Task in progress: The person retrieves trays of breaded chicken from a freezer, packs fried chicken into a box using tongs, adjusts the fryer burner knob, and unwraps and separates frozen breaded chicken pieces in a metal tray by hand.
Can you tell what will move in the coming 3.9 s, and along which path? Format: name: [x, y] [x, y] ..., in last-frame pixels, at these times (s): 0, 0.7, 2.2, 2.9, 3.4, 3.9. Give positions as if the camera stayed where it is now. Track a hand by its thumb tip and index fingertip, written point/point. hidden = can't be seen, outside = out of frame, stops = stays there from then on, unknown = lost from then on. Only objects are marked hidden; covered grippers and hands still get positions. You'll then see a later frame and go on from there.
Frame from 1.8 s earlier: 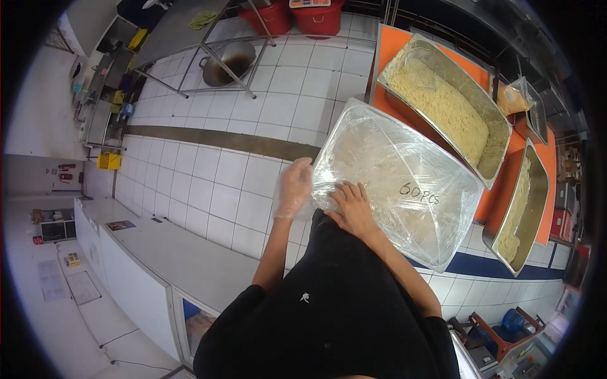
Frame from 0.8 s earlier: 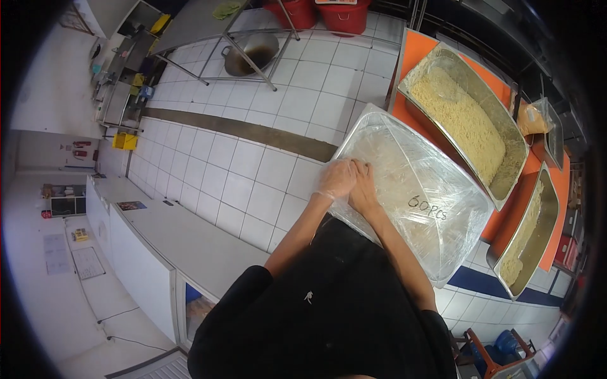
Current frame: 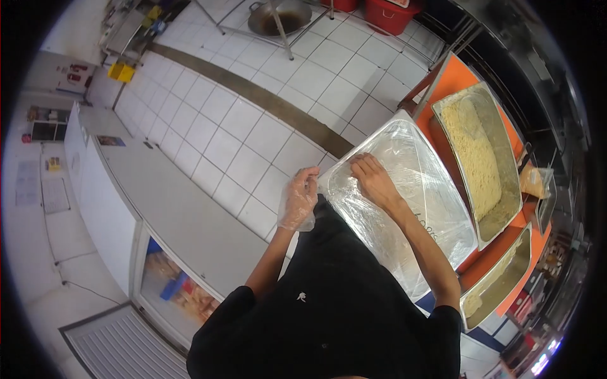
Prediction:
steel tray full of breaded chicken: [400, 201] [398, 205] [415, 232] stops
clear plastic wrap marked 60 PCS: [402, 201] [400, 205] [419, 231] stops
left hand: [314, 177]/[316, 170] [312, 177]/[313, 168] [331, 188]/[337, 184] [370, 242]/[374, 237] [376, 247]/[377, 247] [376, 250]/[376, 250]
right hand: [356, 175]/[354, 168] [349, 160]/[350, 152] [407, 295]/[409, 287] [397, 283]/[397, 275] [394, 274]/[394, 268] [391, 275]/[391, 267]

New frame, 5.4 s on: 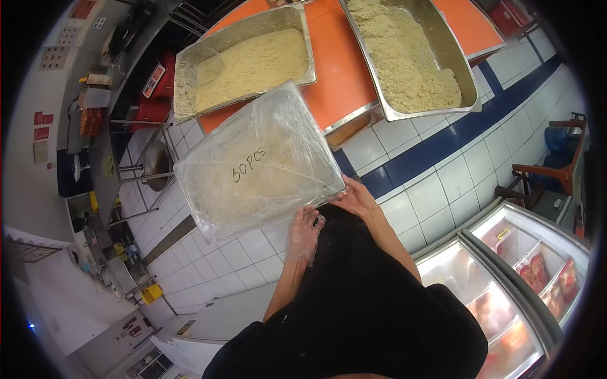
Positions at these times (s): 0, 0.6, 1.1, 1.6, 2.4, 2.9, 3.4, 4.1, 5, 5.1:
steel tray full of breaded chicken: [258, 166] [251, 166] [250, 167] [254, 166] [253, 171] [250, 173] [247, 175] [255, 171] [253, 175] [251, 177]
clear plastic wrap marked 60 PCS: [256, 164] [250, 164] [249, 166] [252, 166] [252, 170] [248, 172] [246, 174] [253, 169] [252, 172] [247, 175]
left hand: [297, 208]/[309, 207] [296, 206]/[309, 208] [306, 202]/[320, 194] [324, 202]/[333, 197] [326, 207]/[336, 204] [324, 210]/[334, 205] [320, 209]/[331, 199] [327, 213]/[328, 199] [324, 200]/[315, 196] [320, 201]/[310, 195]
right hand: [345, 175]/[332, 176] [338, 171]/[346, 183] [338, 156]/[333, 163] [334, 154]/[325, 161] [338, 175]/[347, 173] [339, 202]/[345, 190] [340, 197]/[346, 188] [338, 191]/[347, 169] [346, 175]/[346, 165] [333, 165]/[333, 155]

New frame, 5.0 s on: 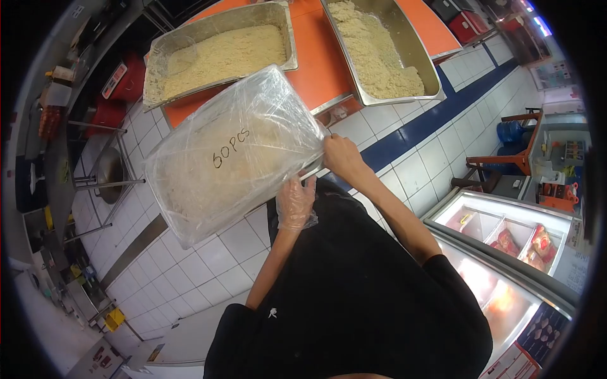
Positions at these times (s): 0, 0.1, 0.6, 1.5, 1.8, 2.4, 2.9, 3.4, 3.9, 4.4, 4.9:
steel tray full of breaded chicken: [235, 156] [235, 156] [238, 164] [238, 168] [238, 169] [237, 166] [228, 168] [229, 164] [226, 154] stops
clear plastic wrap marked 60 PCS: [234, 153] [233, 153] [205, 168] [204, 155] [202, 149] [94, 193] [84, 264] [162, 322] [273, 314] [331, 272] [422, 252]
left hand: [312, 178]/[303, 175] [310, 178]/[298, 173] [227, 133]/[205, 126] [307, 116]/[302, 116] [258, 75]/[256, 78] [30, 201]/[33, 205] [41, 307]/[38, 305] [112, 335]/[107, 328] [364, 341]/[333, 326] [388, 326]/[366, 315] [402, 262]/[392, 252]
right hand: [332, 153]/[331, 144] [324, 139]/[324, 130] [230, 119]/[228, 112] [310, 154]/[311, 154] [311, 159]/[312, 160] [305, 153]/[305, 153] [305, 153]/[304, 151] [304, 138]/[304, 135] [307, 296]/[295, 259] [303, 277]/[313, 262] [447, 263]/[446, 249]

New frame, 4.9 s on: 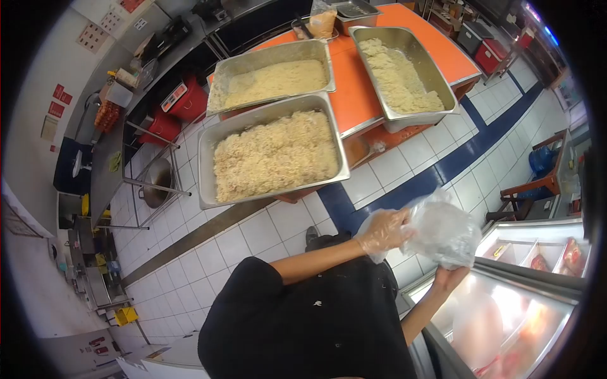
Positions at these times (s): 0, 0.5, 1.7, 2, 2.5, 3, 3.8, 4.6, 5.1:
clear plastic wrap marked 60 PCS: [438, 232] [482, 199] [524, 108] [525, 130] [531, 111] [497, 63] hidden hidden hidden
yellow trash bin lid: hidden [467, 60] [467, 60] [467, 60] [455, 62] [464, 47] [463, 57] stops
left hand: [415, 235]/[404, 223] [470, 207]/[476, 185] [511, 79]/[507, 82] [495, 71]/[492, 73] [470, 53]/[468, 53] [476, 31]/[474, 33] [490, 110]/[487, 114] [482, 91]/[478, 95] [437, 95]/[428, 88]
right hand: [470, 251]/[467, 237] [495, 201]/[491, 192] [526, 111]/[526, 113] [526, 128]/[526, 133] [531, 107]/[534, 115] [501, 65]/[501, 65] [515, 117]/[514, 121] [465, 62]/[465, 66] [412, 39]/[412, 38]

